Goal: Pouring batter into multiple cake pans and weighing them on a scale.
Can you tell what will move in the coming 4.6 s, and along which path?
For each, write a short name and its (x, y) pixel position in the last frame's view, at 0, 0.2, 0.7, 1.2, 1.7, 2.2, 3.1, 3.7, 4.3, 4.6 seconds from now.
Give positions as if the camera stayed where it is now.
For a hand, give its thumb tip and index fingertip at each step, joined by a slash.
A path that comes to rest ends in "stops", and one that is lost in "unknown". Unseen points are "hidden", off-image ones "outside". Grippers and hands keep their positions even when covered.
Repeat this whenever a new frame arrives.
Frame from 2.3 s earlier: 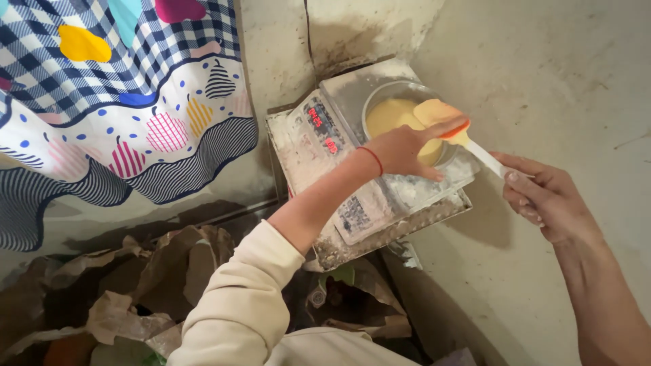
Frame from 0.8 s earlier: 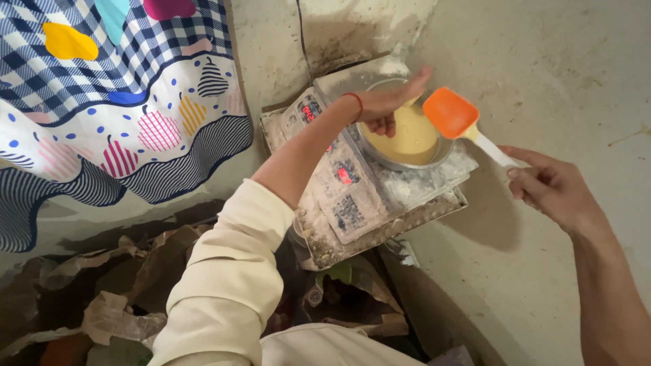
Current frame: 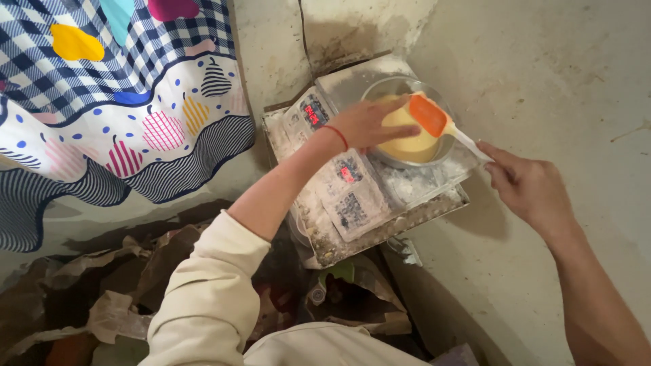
orange spatula with white handle: (452, 130) (445, 134) (458, 125) (466, 124) (468, 114) (450, 115) (440, 110) (438, 105) (466, 134) (452, 137)
left hand: (413, 134)/(410, 96) (430, 128)/(441, 110) (445, 113)/(444, 114) (430, 96)/(428, 96) (431, 77)/(425, 78) (426, 75)/(419, 87) (433, 92)/(432, 101) (426, 93)/(427, 106) (436, 42)/(439, 44) (454, 60)/(451, 61)
right hand: (491, 167)/(482, 144) (483, 165)/(471, 141) (505, 162)/(497, 136) (510, 163)/(506, 142) (505, 157)/(502, 138) (475, 162)/(476, 143) (452, 159)/(457, 137) (452, 154)/(456, 132) (499, 177)/(494, 157) (492, 182)/(485, 161)

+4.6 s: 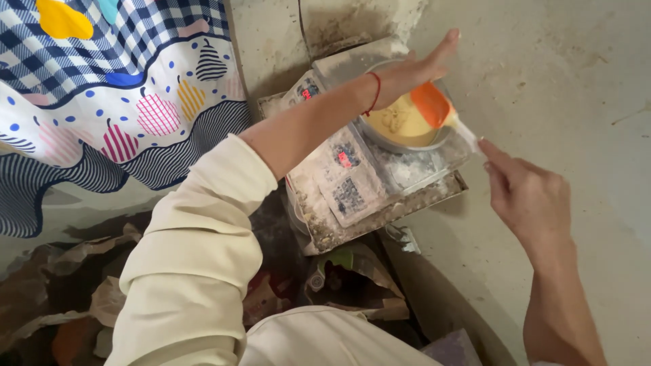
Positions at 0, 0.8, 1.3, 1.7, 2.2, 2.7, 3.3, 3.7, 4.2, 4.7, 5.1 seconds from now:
orange spatula with white handle: (452, 120) (456, 112) (473, 106) (464, 101) (469, 98) (440, 119) (448, 110) (454, 104) (447, 122) (457, 111) (466, 108)
left hand: (455, 40)/(452, 43) (441, 89)/(440, 90) (435, 70)/(432, 70) (430, 69)/(420, 78) (418, 41)/(419, 63) (435, 43)/(434, 47) (432, 132)/(450, 108) (426, 143)/(433, 115) (395, 40)/(400, 60) (431, 67)/(431, 49) (435, 63)/(432, 59)
right hand: (491, 165)/(484, 144) (494, 147)/(491, 125) (513, 152)/(511, 131) (495, 148)/(492, 127) (503, 143)/(499, 123) (474, 145)/(467, 132) (480, 142)/(475, 127) (485, 140)/(481, 124) (482, 163)/(480, 144) (495, 149)/(491, 130) (509, 150)/(504, 131)

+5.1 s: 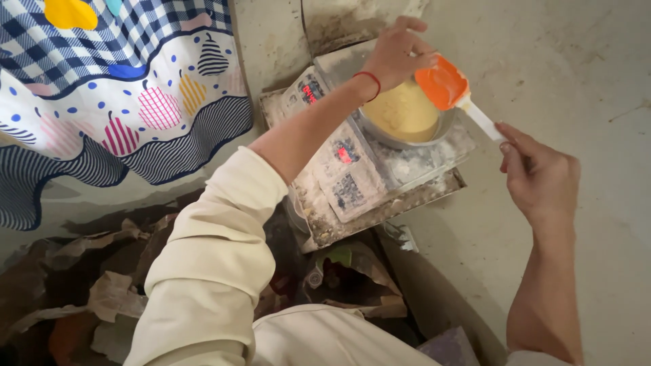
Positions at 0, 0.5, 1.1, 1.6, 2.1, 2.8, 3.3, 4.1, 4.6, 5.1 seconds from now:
orange spatula with white handle: (466, 104) (473, 95) (449, 114) (454, 109) (462, 112) (462, 86) (458, 70) outside outside outside
round metal cake pan with batter: (406, 103) (406, 103) (406, 103) (406, 103) (406, 103) (403, 99) (396, 99) outside outside outside
left hand: (435, 60)/(432, 56) (431, 70)/(411, 88) (420, 22)/(434, 45) (395, 16)/(397, 27) (363, 75)/(361, 60) (360, 82)/(356, 54) (344, 83)/(340, 47) outside outside outside
right hand: (507, 146)/(503, 127) (506, 141)/(503, 121) (484, 143)/(478, 128) (505, 120)/(490, 115) (515, 122)/(500, 118) (468, 130)/(464, 127) (459, 119)/(457, 118) outside outside outside

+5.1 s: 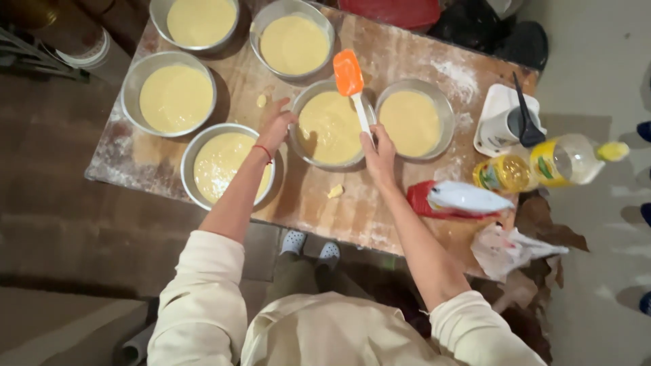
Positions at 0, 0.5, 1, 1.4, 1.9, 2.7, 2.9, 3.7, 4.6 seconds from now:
orange spatula with white handle: (356, 99) (324, 106) (339, 96) (470, 180) (571, 336) outside outside outside outside
round metal cake pan with batter: (414, 120) (414, 120) (414, 120) (414, 120) (433, 105) outside outside outside outside
left hand: (295, 118)/(287, 98) (239, 115)/(230, 91) (242, 109)/(245, 98) (399, 109)/(400, 80) (398, 76)/(417, 41) outside outside outside outside
right hand: (364, 134)/(368, 132) (339, 141)/(342, 134) (348, 140)/(351, 126) (444, 236)/(459, 222) outside outside outside outside outside

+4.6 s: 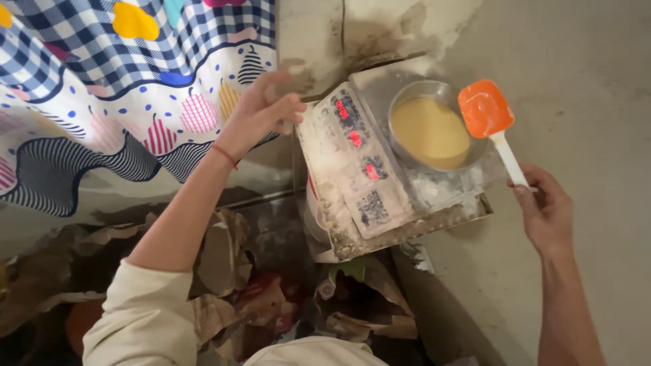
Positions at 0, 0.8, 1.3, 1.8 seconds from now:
orange spatula with white handle: (498, 139) (467, 115) (473, 114) (464, 127)
round metal cake pan with batter: (436, 126) (436, 126) (452, 119) (453, 117)
left hand: (292, 96)/(289, 77) (392, 147)/(375, 124) (416, 125)/(401, 97) (421, 124)/(409, 96)
right hand: (519, 188)/(520, 168) (508, 145)/(501, 127) (511, 144)/(504, 126) (503, 160)/(496, 144)

